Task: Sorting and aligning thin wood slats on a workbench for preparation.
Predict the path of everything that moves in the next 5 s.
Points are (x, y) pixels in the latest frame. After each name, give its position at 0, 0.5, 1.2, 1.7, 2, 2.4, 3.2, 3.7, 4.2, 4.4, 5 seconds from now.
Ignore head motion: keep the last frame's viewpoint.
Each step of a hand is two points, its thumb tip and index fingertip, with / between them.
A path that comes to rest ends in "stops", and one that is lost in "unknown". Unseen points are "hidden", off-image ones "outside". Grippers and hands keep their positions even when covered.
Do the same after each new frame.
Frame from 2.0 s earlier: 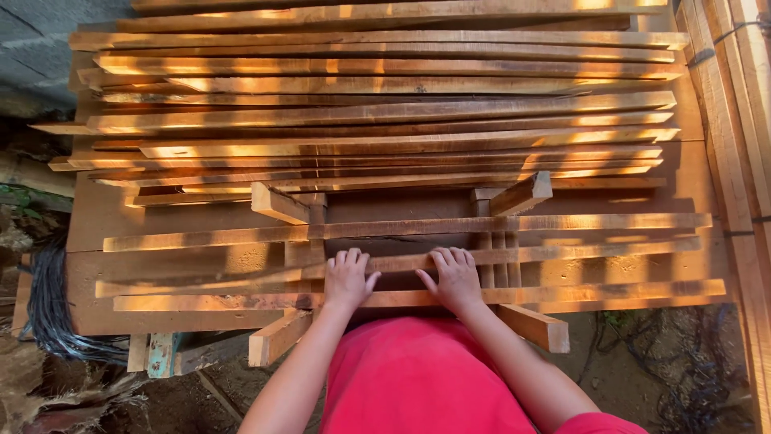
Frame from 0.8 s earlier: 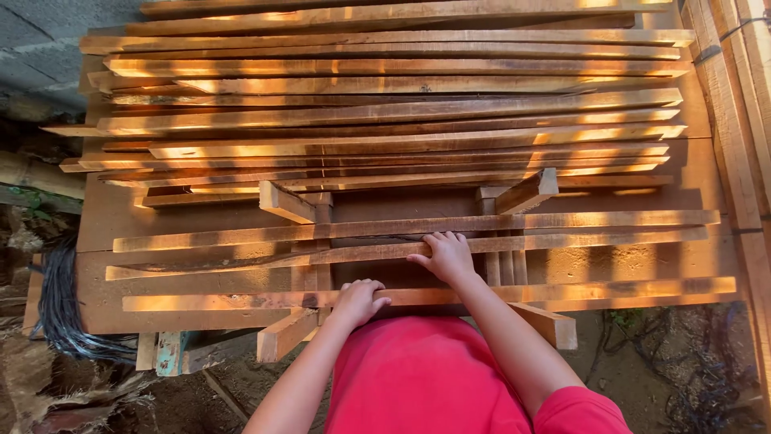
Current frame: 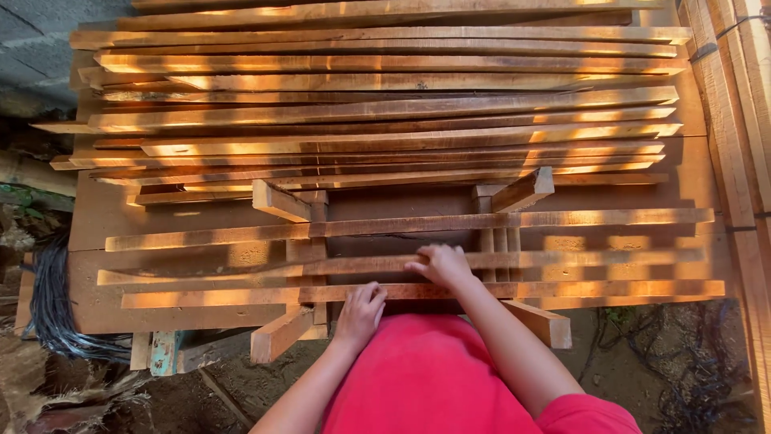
wood slat with dark bark edge: (404, 263) (402, 276) (398, 272) (399, 275) (401, 274) (407, 275) (401, 250) (406, 227) stops
straight tan wood slat: (407, 223) (407, 223) (406, 246) (407, 258) (410, 257) (411, 238) (423, 242) (399, 247) (410, 251) (414, 260) (416, 273)
left hand: (382, 303)/(384, 293) (380, 301)/(371, 265) (366, 297)/(370, 278) (368, 299)/(371, 284) (370, 300)/(371, 283) (380, 284)/(368, 262) (380, 263)/(371, 256) (369, 255)/(369, 231) (372, 267)/(368, 247) (377, 273)/(365, 254) (383, 302)/(385, 277)
right hand: (407, 264)/(417, 256) (406, 284)/(417, 275) (397, 252)/(406, 241) (394, 269)/(410, 258) (395, 277)/(410, 258) (401, 255)/(414, 240) (398, 253)/(412, 242) (406, 260)/(416, 249) (396, 261)/(408, 246) (396, 261)/(408, 257) (398, 236)/(402, 223)

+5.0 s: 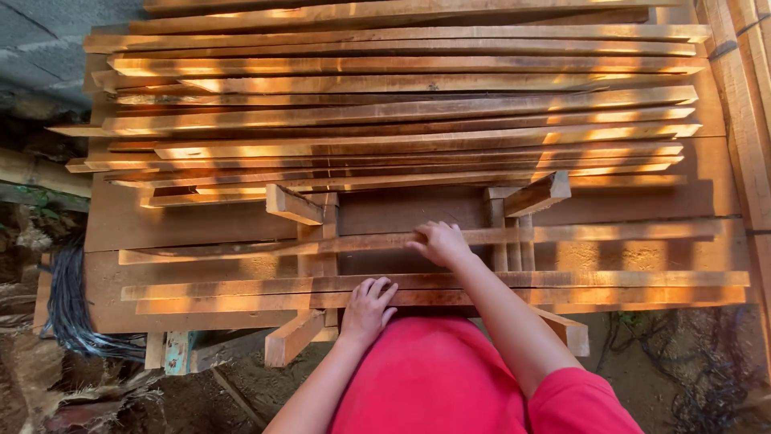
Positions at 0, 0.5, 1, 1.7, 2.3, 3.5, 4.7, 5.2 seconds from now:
wood slat with dark bark edge: (419, 240) (420, 270) stops
brown wood slat with saw marks: (405, 47) (405, 47) (405, 47) (405, 47) (405, 47) (405, 47) (402, 51) (409, 67)
wide wood slat with angled end: (425, 142) (425, 142) (425, 142) (425, 142) (425, 142) (427, 155) (422, 193) (422, 193)
left hand: (394, 311)/(396, 286) (397, 314)/(381, 258) (398, 315)/(383, 261) (397, 311)/(381, 258) (403, 221)/(391, 208) (382, 147)/(364, 134) (354, 50)/(339, 17) (352, 61)/(340, 37)
right hand: (410, 245)/(414, 232) (400, 287)/(424, 275) (399, 289)/(426, 272) (398, 285)/(423, 271) (425, 193)/(432, 177) (436, 141)/(448, 125) (444, 49)/(462, 18) (457, 63)/(463, 34)

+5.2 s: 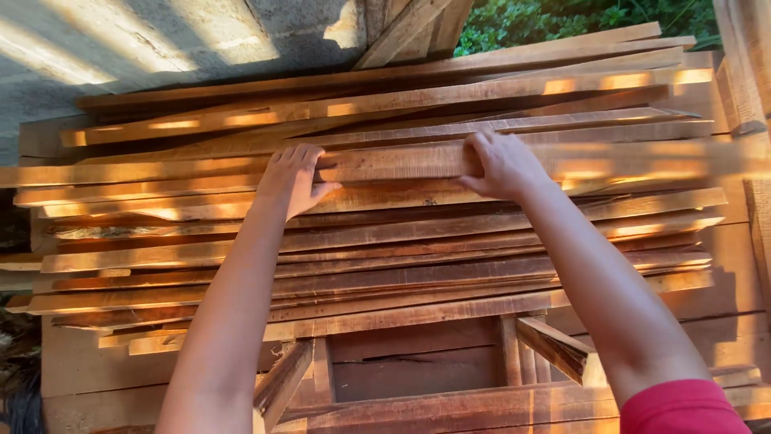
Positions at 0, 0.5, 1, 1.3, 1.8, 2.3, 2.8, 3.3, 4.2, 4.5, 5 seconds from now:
long pale wood slat: (398, 157) (426, 290) outside (438, 427) (420, 364) (422, 394) (424, 410) outside outside outside outside
brown wood slat with saw marks: (404, 172) (408, 285) stops
left hand: (334, 185)/(318, 153) (350, 311)/(321, 291) outside outside/(369, 411) (375, 383)/(370, 361) (393, 397)/(381, 378) (391, 416)/(379, 399) outside/(389, 433) outside outside outside
right hand: (463, 182)/(469, 145) (476, 309)/(487, 267) outside outside/(501, 409) (465, 367)/(461, 351) (434, 401)/(444, 381) (440, 426)/(451, 406) outside outside outside outside

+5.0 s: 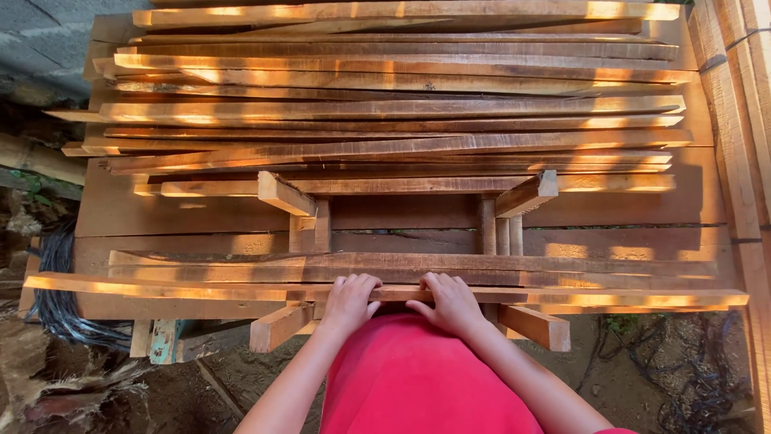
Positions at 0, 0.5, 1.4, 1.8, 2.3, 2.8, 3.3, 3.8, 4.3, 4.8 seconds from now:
long pale wood slat: (392, 293) (403, 293) (401, 290) (404, 289) (404, 287) (410, 294) (414, 294) (407, 293) (408, 300) (399, 298)
left hand: (376, 307)/(376, 286) (372, 304)/(373, 283) (375, 302)/(374, 280) (375, 302)/(374, 282) (380, 302)/(381, 281) (382, 305)/(383, 287) (379, 303)/(382, 283) (380, 302)/(382, 282) (383, 310)/(383, 290) (386, 267)/(378, 258)
right hand: (412, 305)/(424, 288) (398, 264)/(407, 248) (375, 270)/(404, 262) (379, 264)/(400, 255) (377, 266)/(404, 257) (373, 275)/(406, 267) (377, 268)/(407, 265) (375, 267)/(405, 264) (376, 275)/(407, 272) (389, 262)/(405, 264)

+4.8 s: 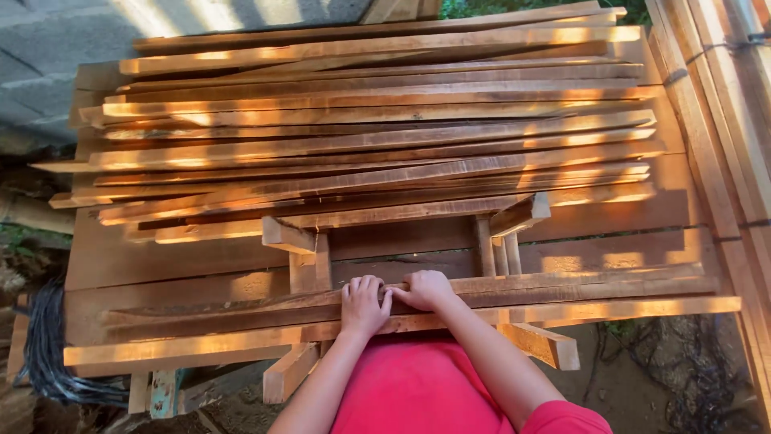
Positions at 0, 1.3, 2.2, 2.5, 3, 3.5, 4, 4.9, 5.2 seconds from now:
brown wood slat with saw marks: (388, 177) (388, 177) (404, 163) (415, 155) (422, 240) (410, 246) (406, 250) (405, 280) (405, 290)
left hand: (390, 295)/(381, 286) (410, 315)/(408, 318) (379, 188)/(376, 170) (370, 180)/(368, 161) (402, 257)/(401, 231) (396, 256)/(393, 240) (393, 263)/(389, 249) (394, 290)/(387, 274) (395, 300)/(390, 282)
right hand: (394, 290)/(409, 290) (390, 282)/(408, 294) (443, 180)/(448, 161) (447, 176)/(454, 152) (430, 255)/(442, 233) (414, 257)/(417, 237) (410, 264)/(415, 247) (412, 283)/(422, 272) (414, 293)/(423, 281)

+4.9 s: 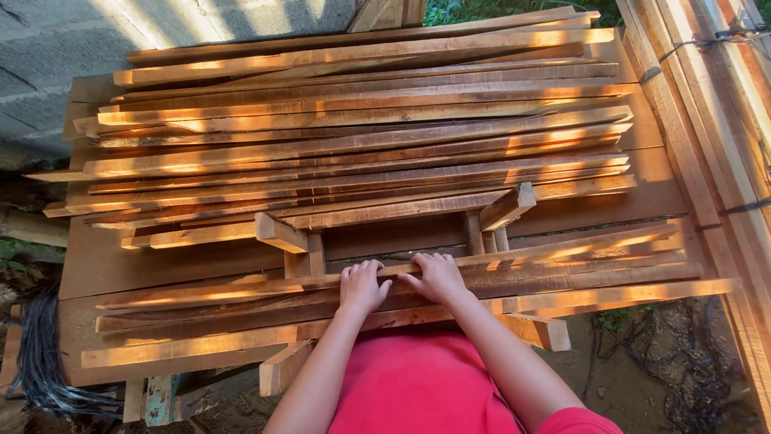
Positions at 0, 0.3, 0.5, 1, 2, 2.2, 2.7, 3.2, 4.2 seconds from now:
brown wood slat with saw marks: (395, 271) (396, 281) (395, 294) (393, 304) (396, 301) stops
left hand: (387, 284)/(380, 269) (388, 294)/(383, 276) (387, 307)/(380, 283) (393, 332)/(380, 297) (391, 331)/(381, 296) (396, 328)/(381, 298) (396, 329)/(381, 298) (396, 317)/(381, 298) (382, 329)/(374, 295)
right hand: (404, 276)/(414, 265) (407, 286)/(415, 274) (407, 304)/(415, 288) (406, 311)/(407, 293) (392, 280)/(413, 284) (393, 280)/(414, 284) (392, 280)/(414, 285) (392, 281)/(413, 285) (388, 286)/(415, 286)

